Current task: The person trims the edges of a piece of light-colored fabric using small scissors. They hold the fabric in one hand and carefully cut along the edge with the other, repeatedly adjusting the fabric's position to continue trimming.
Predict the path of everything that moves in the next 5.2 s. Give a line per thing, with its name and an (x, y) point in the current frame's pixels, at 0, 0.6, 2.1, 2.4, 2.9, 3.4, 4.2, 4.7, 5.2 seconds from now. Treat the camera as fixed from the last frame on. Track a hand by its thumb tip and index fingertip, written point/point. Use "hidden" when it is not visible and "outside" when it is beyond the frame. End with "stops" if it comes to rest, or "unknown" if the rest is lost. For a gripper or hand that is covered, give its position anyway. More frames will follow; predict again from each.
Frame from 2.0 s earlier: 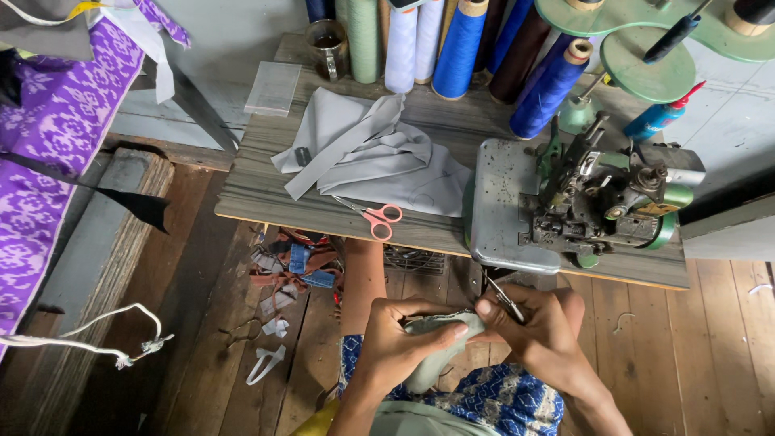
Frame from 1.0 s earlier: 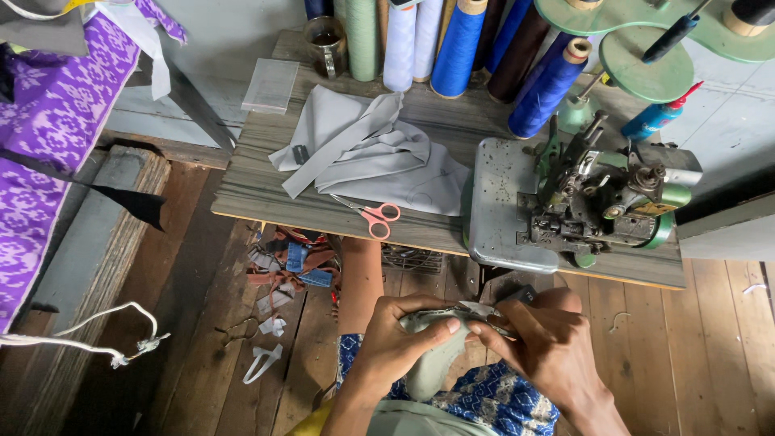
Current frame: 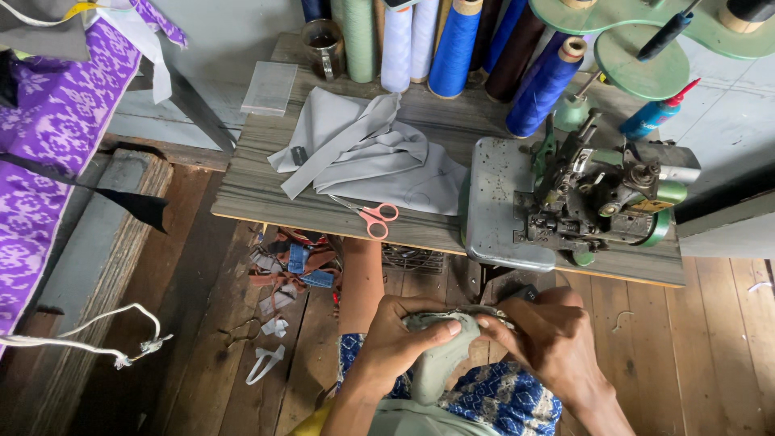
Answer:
small grey-green fabric piece: (441, 356) (437, 356) (484, 349) (493, 324) (521, 323) (540, 329) (570, 370) (573, 362) (569, 359)
metal thread snips: (488, 316) (488, 320) (561, 313) (602, 300) (635, 296) (650, 322) (655, 353) (682, 351) (629, 353)
left hand: (461, 326)/(464, 319) (465, 327)/(467, 320) (513, 328)/(513, 315) (528, 326)/(523, 317) (561, 334)/(557, 315) (582, 343)/(570, 327) (612, 351)/(602, 329) (594, 339)/(587, 327) (587, 329)/(595, 309)
right hand: (485, 326)/(507, 330) (477, 331)/(501, 326) (525, 318)/(520, 326) (570, 315)/(557, 328) (602, 301)/(604, 324) (609, 320)/(592, 340) (617, 337)/(615, 348) (635, 327)/(627, 349) (591, 329)/(595, 316)

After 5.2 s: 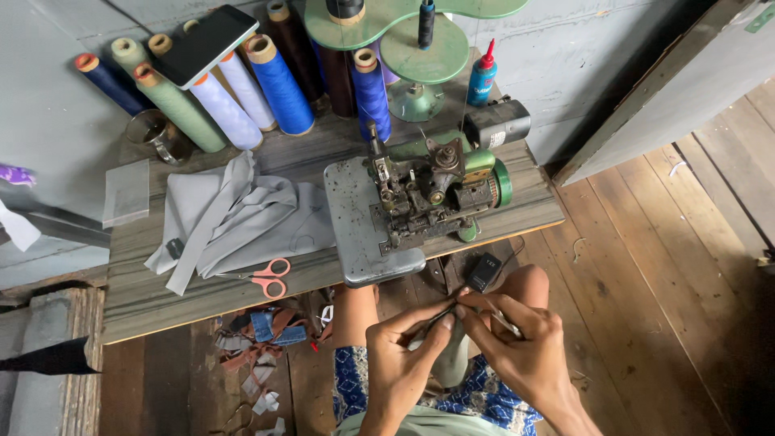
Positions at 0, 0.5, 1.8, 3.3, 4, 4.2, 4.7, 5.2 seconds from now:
small grey-green fabric piece: (452, 354) (452, 328) (442, 335) (441, 341) (442, 338) (441, 338) (442, 334) (454, 334)
metal thread snips: (504, 322) (528, 312) (507, 302) (477, 309) (477, 311) (477, 310) (478, 312) (496, 297)
left hand: (452, 320)/(458, 296) (449, 302)/(447, 283) (441, 316)/(448, 303) (443, 310)/(444, 315) (438, 310)/(442, 330) (439, 311)/(437, 336) (438, 311)/(448, 327) (436, 313)/(439, 338)
right hand: (467, 313)/(466, 299) (487, 312)/(485, 319) (467, 299)/(462, 280) (469, 322)/(487, 313) (466, 319)/(490, 310) (465, 319)/(484, 311) (464, 320)/(492, 318) (480, 308)/(481, 302)

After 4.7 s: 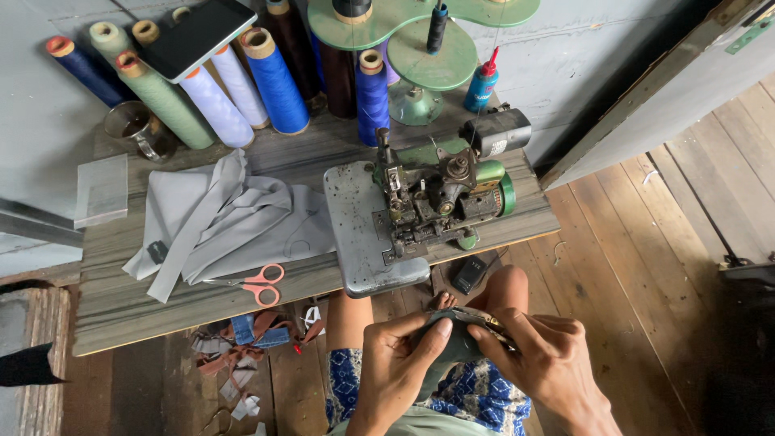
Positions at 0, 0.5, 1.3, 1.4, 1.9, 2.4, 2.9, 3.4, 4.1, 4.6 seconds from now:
small grey-green fabric piece: (454, 349) (464, 348) (467, 360) (467, 356) (463, 345) (462, 346) (466, 344) (451, 346) (441, 344) (425, 337)
metal thread snips: (488, 325) (507, 310) (481, 286) (490, 280) (482, 288) (489, 286) (510, 289) (511, 301) (512, 302) (502, 308)
left hand: (450, 325)/(458, 340) (448, 327)/(450, 352) (463, 329)/(471, 328) (459, 328)/(471, 314) (451, 330)/(461, 328) (452, 333)/(459, 330) (453, 332)/(460, 327) (440, 323)/(447, 326) (419, 312)/(394, 354) (450, 334)/(451, 323)
right hand: (474, 333)/(501, 330) (491, 321)/(490, 314) (477, 311)/(452, 314) (480, 299)/(493, 312) (472, 323)/(478, 320) (473, 322)/(476, 314) (491, 306)/(504, 332) (476, 328)/(486, 345) (476, 336)/(473, 340) (463, 335)/(451, 318)

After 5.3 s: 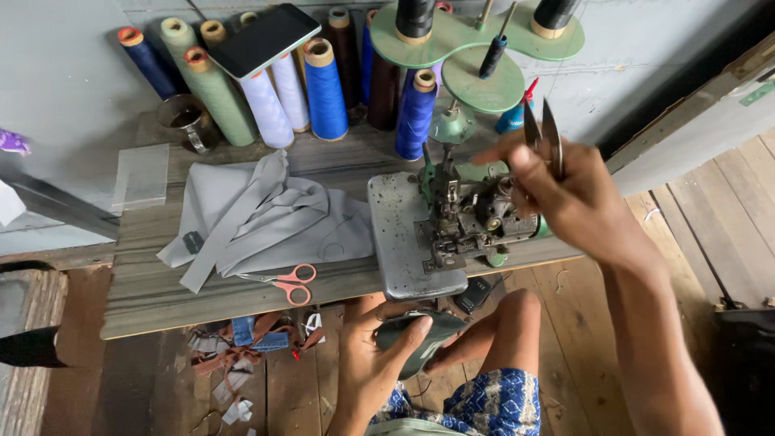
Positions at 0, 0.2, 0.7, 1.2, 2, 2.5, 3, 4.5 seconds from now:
small grey-green fabric piece: (426, 338) (393, 327) (389, 324) (407, 331) (421, 354) (413, 355) (424, 342) (432, 344)
metal thread snips: (544, 140) (484, 103) (465, 118) (516, 191) (492, 319) (450, 324) (472, 319) (447, 356)
left hand: (426, 321)/(427, 315) (405, 317)/(409, 314) (399, 311)/(403, 310) (409, 318)/(413, 314) (423, 324)/(431, 321) (428, 328)/(434, 334) (428, 327)/(437, 322) (439, 332)/(448, 338)
right hand: (515, 162)/(481, 177) (456, 100)/(453, 114) (428, 142)/(490, 153) (494, 185)/(470, 205) (450, 324)/(450, 307) (424, 332)/(437, 306) (448, 325)/(444, 301) (460, 335)/(455, 321)

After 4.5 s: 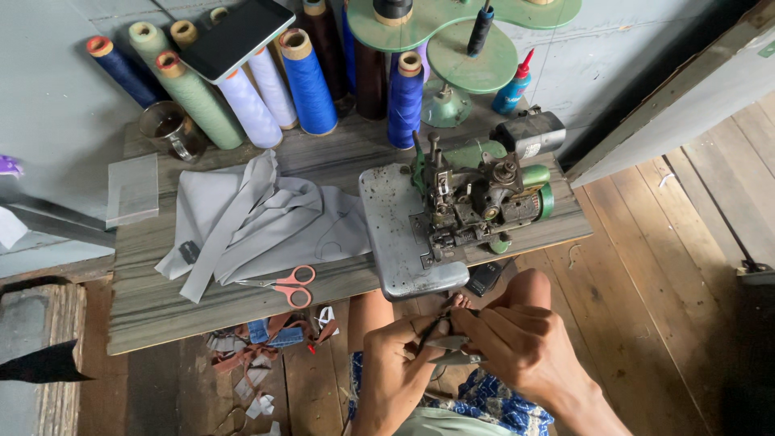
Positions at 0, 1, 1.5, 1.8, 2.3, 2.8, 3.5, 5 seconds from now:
small grey-green fabric piece: (438, 339) (449, 343) (457, 347) (452, 350) (462, 349) (453, 356) (458, 355) (448, 348)
metal thread snips: (454, 351) (468, 347) (496, 344) (475, 349) (512, 328) (476, 346) (485, 362) (511, 316)
left hand: (444, 327)/(455, 332) (453, 341)/(467, 328) (456, 329)/(460, 309) (451, 340)/(463, 310) (456, 336)/(463, 309) (455, 340)/(465, 307) (457, 335)/(470, 307) (470, 342)/(464, 333)
right hand: (467, 328)/(461, 315) (484, 332)/(472, 310) (474, 347)/(475, 316) (479, 337)/(473, 316) (488, 333)/(497, 304) (467, 348)/(474, 316) (500, 330)/(477, 324) (482, 343)/(474, 342)

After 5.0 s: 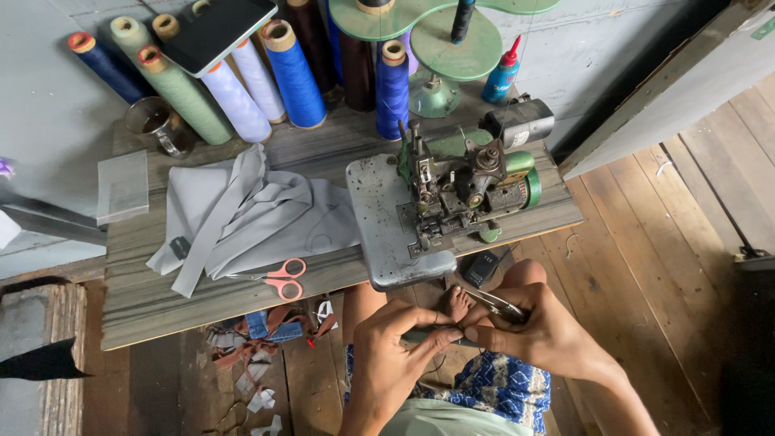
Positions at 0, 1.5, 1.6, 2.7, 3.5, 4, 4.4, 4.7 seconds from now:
small grey-green fabric piece: (434, 337) (444, 336) (444, 337) (448, 339) (450, 340) (449, 346) stops
metal thread snips: (496, 304) (478, 326) (474, 324) (487, 326) (471, 324) stops
left hand: (456, 330)/(449, 322) (440, 317)/(455, 327) (441, 313)/(441, 343) (442, 329)/(453, 320) (444, 329)/(452, 334) stops
right hand: (467, 331)/(460, 331) (467, 338)/(478, 308) (465, 333)/(482, 308) (475, 339)/(489, 314) (467, 334)/(470, 313) (467, 341)/(469, 315) (467, 338)/(475, 319) (465, 337)/(476, 319)

